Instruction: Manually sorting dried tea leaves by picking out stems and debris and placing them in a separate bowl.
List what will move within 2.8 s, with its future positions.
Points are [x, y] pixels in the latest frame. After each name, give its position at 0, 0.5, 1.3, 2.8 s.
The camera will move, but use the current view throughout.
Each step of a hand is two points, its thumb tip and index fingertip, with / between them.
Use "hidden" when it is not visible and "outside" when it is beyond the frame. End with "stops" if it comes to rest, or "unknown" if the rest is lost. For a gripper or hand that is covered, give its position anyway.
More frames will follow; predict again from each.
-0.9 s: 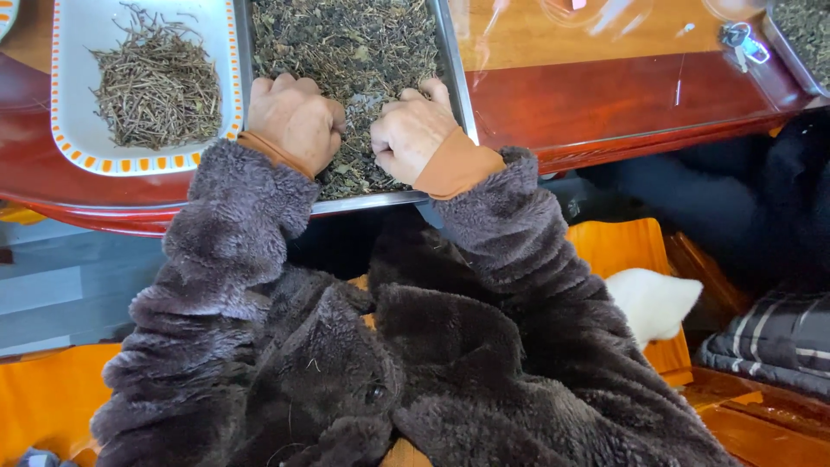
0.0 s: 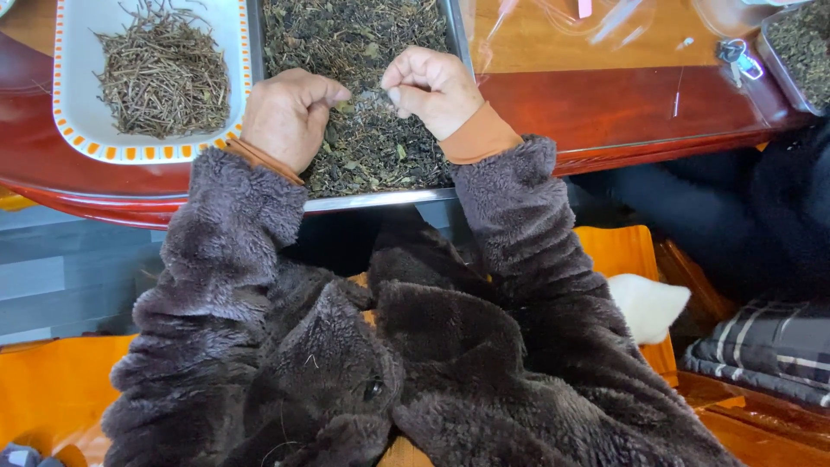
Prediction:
left hand: [327, 94]/[347, 96] [361, 111]/[357, 114] [350, 124]/[341, 125] [354, 100]/[348, 86]
right hand: [390, 92]/[385, 87] [390, 92]/[389, 97] [377, 105]/[377, 116] [376, 93]/[383, 85]

